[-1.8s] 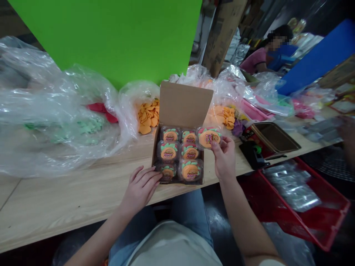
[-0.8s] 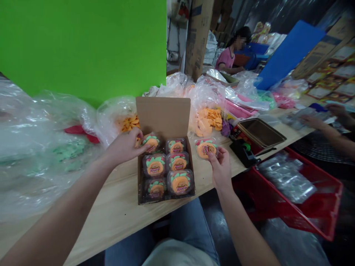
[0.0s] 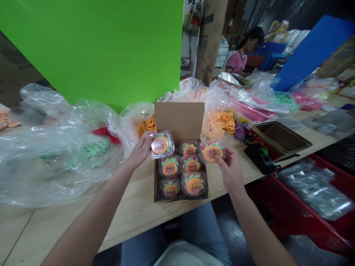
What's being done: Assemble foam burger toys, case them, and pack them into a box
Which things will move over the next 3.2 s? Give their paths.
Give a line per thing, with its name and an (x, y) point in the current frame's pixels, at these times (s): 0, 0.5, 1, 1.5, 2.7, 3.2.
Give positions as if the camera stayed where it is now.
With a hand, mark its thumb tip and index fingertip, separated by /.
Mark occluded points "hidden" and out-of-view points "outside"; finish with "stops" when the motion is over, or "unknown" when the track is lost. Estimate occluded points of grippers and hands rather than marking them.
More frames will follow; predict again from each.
yellow cardboard burger display box: (180, 167) (180, 167) (180, 167) (180, 165) (179, 164) (177, 158)
foam burger in clear case: (212, 153) (201, 153) (168, 188) (170, 186) (169, 182) (169, 182)
foam burger in clear case: (161, 145) (170, 147) (171, 151) stops
left hand: (153, 136)/(157, 136) (171, 146)/(169, 140) (166, 150)/(168, 140) (169, 196)/(165, 173) (159, 204)/(163, 198) (159, 195)/(162, 190)
right hand: (217, 156)/(223, 150) (208, 157)/(212, 150) (171, 193)/(168, 179) (201, 187)/(197, 169) (207, 198)/(204, 195) (203, 187)/(200, 183)

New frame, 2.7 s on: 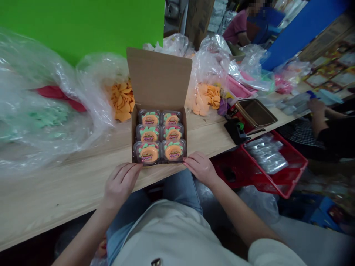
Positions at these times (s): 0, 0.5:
left hand: (137, 173)/(142, 167) (138, 165)/(141, 160)
right hand: (186, 164)/(184, 162) (183, 155)/(181, 152)

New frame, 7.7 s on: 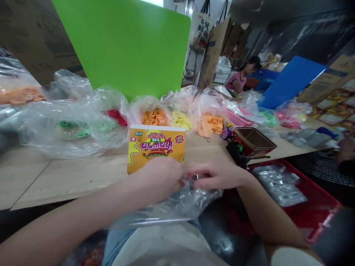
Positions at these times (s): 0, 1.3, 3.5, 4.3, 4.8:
yellow cardboard burger display box: (156, 157) (156, 157) (155, 163) (156, 172) (157, 179)
clear plastic bag: (172, 205) (156, 202) (157, 149) stops
right hand: (197, 188)/(190, 184) (204, 162)/(202, 169) (168, 141)/(165, 145) unknown

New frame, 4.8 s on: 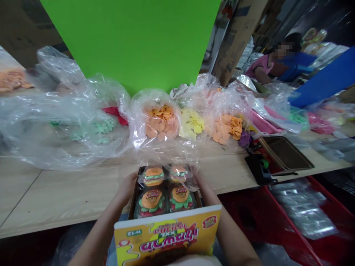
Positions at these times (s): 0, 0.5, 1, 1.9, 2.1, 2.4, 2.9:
yellow cardboard burger display box: (166, 218) (165, 204) (165, 202) (165, 206) (165, 206) (165, 208) (165, 206)
clear plastic bag: (165, 164) (164, 157) (160, 152) (168, 160) (174, 159) (169, 161) (165, 165)
left hand: (148, 175)/(150, 175) (121, 163)/(127, 160) (150, 146)/(148, 147) (144, 169)/(140, 169) (153, 159)/(148, 161) (152, 160)/(150, 162) (153, 164)/(154, 160)

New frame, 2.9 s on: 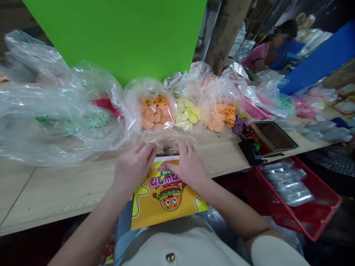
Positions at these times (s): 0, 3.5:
yellow cardboard burger display box: (168, 189) (173, 194)
clear plastic bag: (165, 151) (174, 181)
right hand: (164, 162)/(173, 148) (208, 190)/(207, 183)

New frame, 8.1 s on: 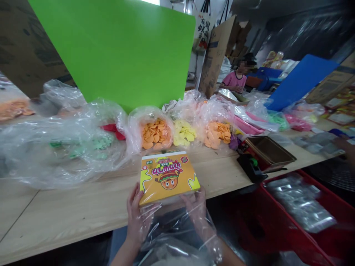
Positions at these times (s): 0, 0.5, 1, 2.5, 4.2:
yellow cardboard burger display box: (168, 178) (167, 171) stops
clear plastic bag: (171, 203) (165, 170) (163, 167) (129, 176) hidden
left hand: (154, 205)/(144, 194) (145, 155)/(141, 154) (144, 134)/(142, 134) (103, 134)/(112, 130) unknown
right hand: (182, 195)/(193, 184) (183, 150)/(189, 141) (176, 183)/(175, 169) (104, 117)/(104, 122) unknown

